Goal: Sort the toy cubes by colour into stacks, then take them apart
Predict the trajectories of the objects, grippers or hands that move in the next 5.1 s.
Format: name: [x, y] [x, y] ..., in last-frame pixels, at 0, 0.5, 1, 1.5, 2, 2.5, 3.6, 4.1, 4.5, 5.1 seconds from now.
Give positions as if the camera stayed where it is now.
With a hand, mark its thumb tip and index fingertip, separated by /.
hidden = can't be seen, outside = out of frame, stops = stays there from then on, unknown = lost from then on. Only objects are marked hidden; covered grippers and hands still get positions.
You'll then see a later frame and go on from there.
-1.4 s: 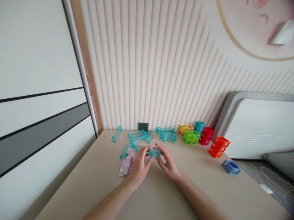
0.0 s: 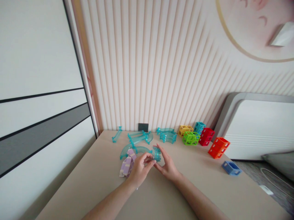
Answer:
translucent teal square ring plate: [157, 154] [169, 144] [196, 153] [199, 156] stops
left hand: [155, 160]/[154, 159] [146, 148]/[147, 149] [128, 147]/[130, 146] [129, 147]/[130, 148] [129, 148]/[130, 148] [129, 148]/[130, 149] [129, 147]/[130, 148] [133, 151]/[134, 153] [126, 149]/[131, 147] [125, 153]/[131, 153]
right hand: [154, 162]/[157, 144] [166, 149]/[170, 136] [194, 156]/[199, 149] [197, 156]/[204, 149] [198, 156]/[208, 151] [197, 157]/[207, 152] [195, 152]/[197, 143] [149, 155]/[148, 147] [149, 158]/[149, 153] [153, 154]/[152, 154]

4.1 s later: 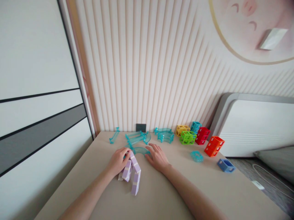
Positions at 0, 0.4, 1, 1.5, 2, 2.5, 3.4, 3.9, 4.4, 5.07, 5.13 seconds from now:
translucent teal curved track: [141, 150] [141, 151] [142, 151] [143, 151] [138, 151] [138, 148] [142, 148] [144, 149] [151, 144] [146, 146] [146, 146]
translucent teal curved track: [125, 155] [124, 153] [126, 154] [125, 151] [127, 150] [127, 150] [127, 154] [127, 155] [124, 154] [120, 151] [119, 151]
translucent teal straight track: [136, 138] [136, 138] [136, 138] [136, 138] [134, 139] [129, 140] stops
translucent teal straight track: [133, 135] [133, 135] [133, 135] [133, 135] [130, 137] [124, 139] stops
left hand: [130, 152]/[132, 154] [124, 150]/[129, 148] [122, 154]/[129, 154] [123, 154]/[127, 149] [118, 156]/[126, 151] [116, 157]/[127, 150] [121, 156]/[132, 146] [126, 156]/[133, 146] [121, 158]/[124, 146] unknown
right hand: [147, 155]/[146, 148] [147, 159]/[146, 153] [151, 155]/[149, 154] [151, 154]/[149, 153] [146, 153]/[145, 153] [146, 152]/[145, 153] [150, 152]/[149, 151] [154, 150]/[152, 150] [158, 147]/[155, 146] stops

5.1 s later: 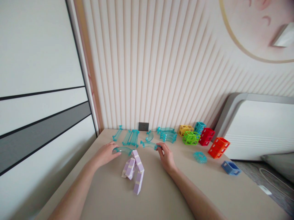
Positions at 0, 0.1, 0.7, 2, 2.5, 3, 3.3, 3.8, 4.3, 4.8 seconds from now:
translucent teal curved track: [149, 145] [149, 145] [155, 139] [145, 145] stops
translucent teal curved track: [123, 149] [122, 148] [142, 145] [142, 149] [142, 149] [143, 148] [143, 149] [143, 148] [144, 147] [145, 146]
right hand: [159, 147]/[156, 146] [159, 147]/[156, 145] [161, 147]/[160, 142] [152, 154]/[151, 146] [152, 154]/[151, 146] [151, 154]/[151, 147] [151, 154]/[150, 147] [150, 154]/[150, 147] [150, 154]/[154, 142] [151, 152]/[154, 143]

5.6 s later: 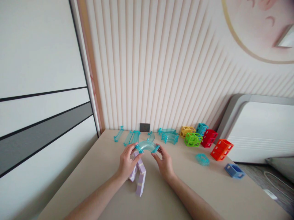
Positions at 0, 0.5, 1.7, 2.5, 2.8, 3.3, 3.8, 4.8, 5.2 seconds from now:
translucent teal curved track: [147, 144] [148, 144] [150, 143] [173, 145] [174, 146] stops
translucent teal curved track: [147, 147] [147, 147] [149, 146] [173, 147] [173, 147] stops
translucent teal curved track: [152, 137] [152, 137] [152, 137] [152, 137] [152, 137] [152, 137] [152, 137] [153, 140] [149, 145]
left hand: [141, 153]/[138, 144] [141, 153]/[138, 145] [137, 149]/[137, 143] [132, 147]/[136, 146] [133, 147]/[136, 147] [133, 148]/[137, 147] [134, 149]/[138, 147] [135, 151]/[139, 148] [138, 150]/[137, 139]
right hand: [152, 152]/[155, 144] [153, 152]/[155, 144] [155, 151]/[158, 145] [178, 150]/[179, 151] [178, 151]/[179, 150] [178, 151]/[180, 148] [178, 149]/[182, 144] [152, 146]/[150, 146] [161, 137]/[157, 143]

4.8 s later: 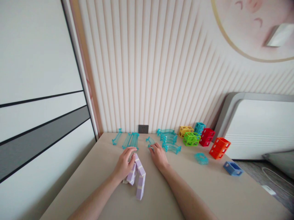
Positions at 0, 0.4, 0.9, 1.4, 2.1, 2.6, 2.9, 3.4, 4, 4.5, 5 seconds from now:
translucent teal curved track: [151, 142] [147, 146] [156, 160] [164, 170] [172, 137] [175, 140] [174, 142] [174, 144] stops
left hand: [134, 153]/[137, 150] [136, 152]/[136, 141] [148, 152]/[150, 142] [161, 162]/[159, 139] [166, 134]/[165, 131] [168, 143]/[167, 137] [167, 144]/[166, 140] [167, 147]/[165, 139] [167, 147]/[165, 140] [168, 146]/[166, 140] [166, 149]/[163, 145]
right hand: [150, 147]/[149, 147] [159, 138]/[155, 144] [157, 138]/[156, 146] [155, 145]/[151, 142] [174, 143]/[173, 139] [180, 143]/[181, 137] [178, 145]/[179, 138] [177, 147]/[180, 139] [177, 148]/[181, 139] [178, 148]/[182, 140] [177, 152]/[180, 147]

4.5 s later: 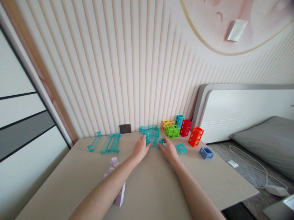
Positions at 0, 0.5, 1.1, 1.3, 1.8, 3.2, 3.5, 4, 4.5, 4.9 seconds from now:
translucent teal straight track: [115, 143] [115, 143] [115, 143] [115, 143] [115, 143] [115, 143] [119, 145] [126, 145] stops
translucent teal straight track: [112, 143] [112, 143] [112, 143] [112, 143] hidden [114, 143] [116, 144] [118, 145] [116, 144] [115, 144]
left hand: [149, 143]/[147, 137] [149, 146]/[146, 143] [149, 147]/[146, 144] [149, 147]/[146, 144] [124, 139]/[125, 138] [109, 155]/[117, 150] [111, 157]/[119, 152] [110, 156]/[116, 153] [106, 152]/[112, 150] [104, 151]/[109, 150]
right hand: [159, 144]/[163, 135] [158, 147]/[162, 142] [159, 147]/[162, 144] [159, 147]/[162, 144] [159, 148]/[162, 145] [127, 156]/[122, 149] [123, 157]/[119, 151] [131, 152]/[126, 149] [133, 154]/[128, 150] [134, 154]/[128, 149]

